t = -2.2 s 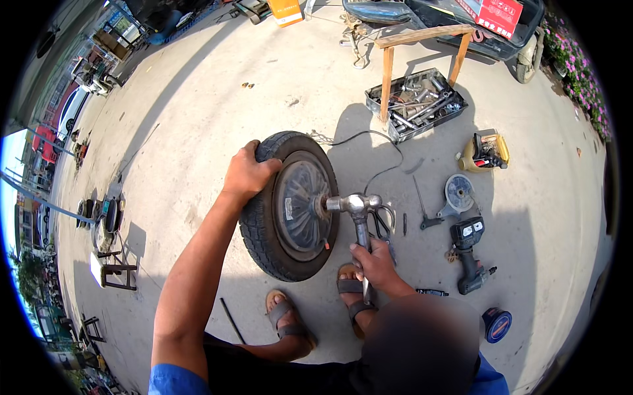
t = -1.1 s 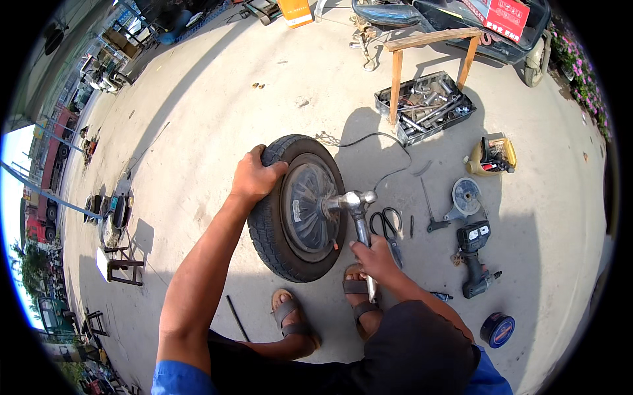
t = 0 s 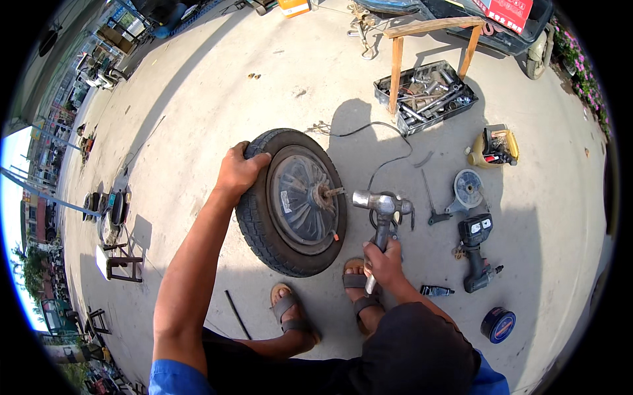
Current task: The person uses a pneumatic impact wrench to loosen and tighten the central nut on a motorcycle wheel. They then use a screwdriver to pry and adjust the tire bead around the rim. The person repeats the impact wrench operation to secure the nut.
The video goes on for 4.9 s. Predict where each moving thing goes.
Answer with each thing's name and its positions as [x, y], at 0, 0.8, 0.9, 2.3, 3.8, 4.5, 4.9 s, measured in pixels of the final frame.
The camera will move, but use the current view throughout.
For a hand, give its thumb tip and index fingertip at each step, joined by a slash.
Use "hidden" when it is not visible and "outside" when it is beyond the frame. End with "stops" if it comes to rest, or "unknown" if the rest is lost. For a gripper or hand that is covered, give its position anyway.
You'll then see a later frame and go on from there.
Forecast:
steel ball-peen hammer: [383, 227] [375, 203] [367, 208] [373, 228] [358, 220] [351, 242] [351, 240]
left hand: [266, 156]/[257, 153] [256, 167]/[246, 155] [255, 167]/[246, 155] [263, 161]/[253, 150] [278, 158]/[259, 148] [286, 150]/[269, 145] [289, 149]/[271, 145]
right hand: [362, 245]/[368, 254] [359, 223]/[363, 231] [357, 223]/[361, 231] [358, 241]/[364, 248] [347, 242]/[355, 243] [340, 256]/[350, 253] [345, 253]/[353, 253]

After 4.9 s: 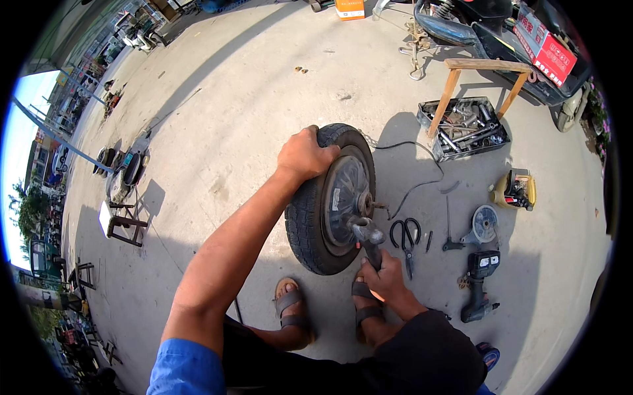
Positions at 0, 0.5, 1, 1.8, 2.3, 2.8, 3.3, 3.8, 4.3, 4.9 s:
steel ball-peen hammer: [372, 249] [386, 210] [392, 206] [403, 204] [409, 202] [415, 213] [397, 217] [414, 224] [390, 249] [392, 254]
left hand: [334, 148]/[315, 140] [336, 155]/[315, 145] [332, 158]/[309, 142] [334, 168]/[312, 140] [342, 167]/[323, 136] [326, 166]/[311, 139] [322, 162]/[308, 138] [317, 151]/[303, 137] [308, 148]/[299, 146] [323, 143]/[303, 145]
right hand: [363, 260]/[371, 261] [381, 220]/[380, 235] [388, 213]/[387, 236] [400, 191]/[393, 208] [411, 190]/[405, 206] [416, 205]/[408, 216] [397, 210]/[394, 220] [405, 227]/[405, 238] [380, 254]/[385, 261] [378, 261]/[382, 266]

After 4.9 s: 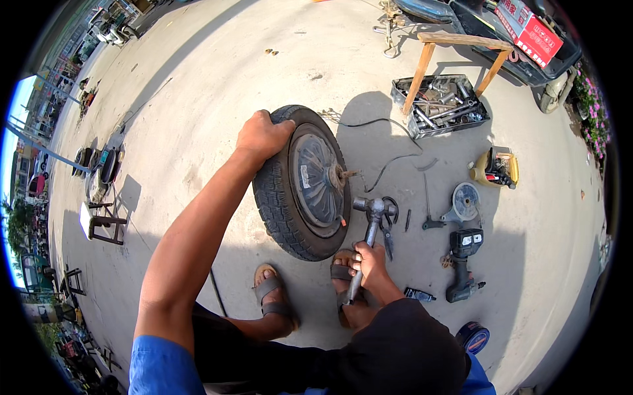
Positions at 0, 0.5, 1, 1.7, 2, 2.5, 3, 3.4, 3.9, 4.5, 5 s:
steel ball-peen hammer: [369, 235] [363, 242] [383, 240] [410, 215] [393, 208] [392, 236] [374, 235] [392, 232] [399, 239] [426, 285] [426, 291]
left hand: [289, 124]/[270, 128] [287, 114]/[267, 116] [281, 116]/[265, 125] [286, 116]/[266, 122] [287, 117]/[267, 122] [290, 116]/[269, 120] [296, 111]/[275, 114] [303, 111]/[279, 117] [297, 116]/[274, 118] [310, 122]/[284, 117] [314, 138]/[285, 120]
right hand: [355, 243]/[359, 248] [349, 250]/[351, 258] [356, 250]/[353, 256] [385, 211]/[381, 228] [377, 206]/[373, 224] [370, 233]/[370, 246] [351, 243]/[351, 254] [362, 239]/[362, 250] [377, 254]/[382, 261] [406, 307]/[416, 311] [427, 232]/[427, 221]

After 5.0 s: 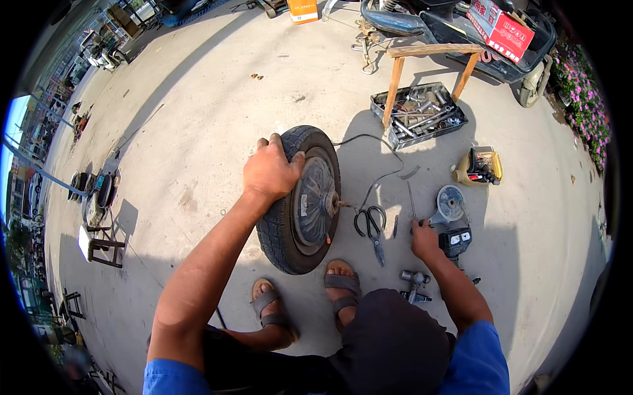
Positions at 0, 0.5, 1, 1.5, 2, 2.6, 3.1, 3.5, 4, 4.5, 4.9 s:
green T-handle screwdriver: [414, 215] [425, 216] [392, 240] [380, 240] [377, 244] [376, 233] [371, 232] [375, 230] stops
left hand: [299, 156]/[272, 141] [305, 161]/[276, 145] [314, 161]/[284, 143] [311, 160]/[281, 143] [312, 160]/[283, 145] [310, 159]/[281, 142] stops
right hand: [417, 237]/[416, 227] [422, 223]/[427, 215] [413, 238]/[398, 227] [402, 234]/[384, 226] [400, 240]/[383, 230] [398, 224]/[391, 209] [377, 252]/[385, 213] [387, 214]/[391, 225] [394, 201]/[383, 223] [392, 207]/[385, 223] [384, 216]/[384, 225]

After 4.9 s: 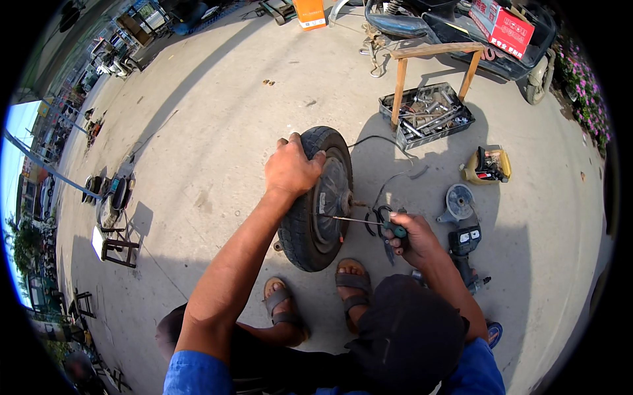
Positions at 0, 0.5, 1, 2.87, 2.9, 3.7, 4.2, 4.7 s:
green T-handle screwdriver: [385, 225] [392, 244] [386, 246] [384, 247] [384, 247] [381, 245] stops
left hand: [321, 155]/[293, 141] [320, 152]/[294, 139] [319, 152]/[292, 140] [322, 150]/[296, 138] [322, 151]/[295, 138] [316, 150]/[293, 142] [318, 151]/[293, 140] [305, 152]/[281, 140]
right hand: [393, 213]/[393, 222] [398, 237]/[401, 240] [388, 240]/[393, 243] [399, 240]/[390, 231] [399, 241]/[390, 231] [396, 234]/[387, 253] [388, 237]/[380, 248] [379, 248]/[375, 248]

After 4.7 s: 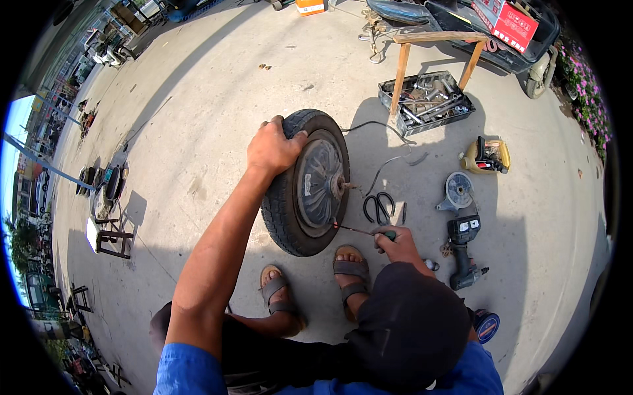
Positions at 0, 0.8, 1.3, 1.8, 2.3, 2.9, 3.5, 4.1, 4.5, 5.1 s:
scooter wheel with black tire and hub motor: [306, 184] [304, 182] [302, 182] [295, 183] [294, 182] [296, 182] [296, 184] [298, 182] [298, 183] [293, 178]
green T-handle screwdriver: [376, 234] [376, 232] [372, 229] [366, 224] [362, 233] [361, 239] [362, 238] [362, 235] [364, 233] [360, 222]
left hand: [302, 135]/[277, 123] [298, 134]/[276, 124] [294, 133]/[272, 124] [274, 136]/[258, 129] [273, 138]/[259, 130] [274, 140]/[258, 126] [277, 143]/[258, 127] [278, 142]/[261, 126] [281, 138]/[265, 127] [273, 128]/[264, 124]
right hand: [378, 235]/[373, 234] [378, 229]/[382, 218] [388, 223]/[376, 210] [370, 247]/[368, 214] [365, 228]/[371, 236] [373, 227]/[362, 239] [367, 250]/[377, 226] [363, 238]/[372, 239] [367, 234]/[374, 235] [350, 221]/[365, 229]

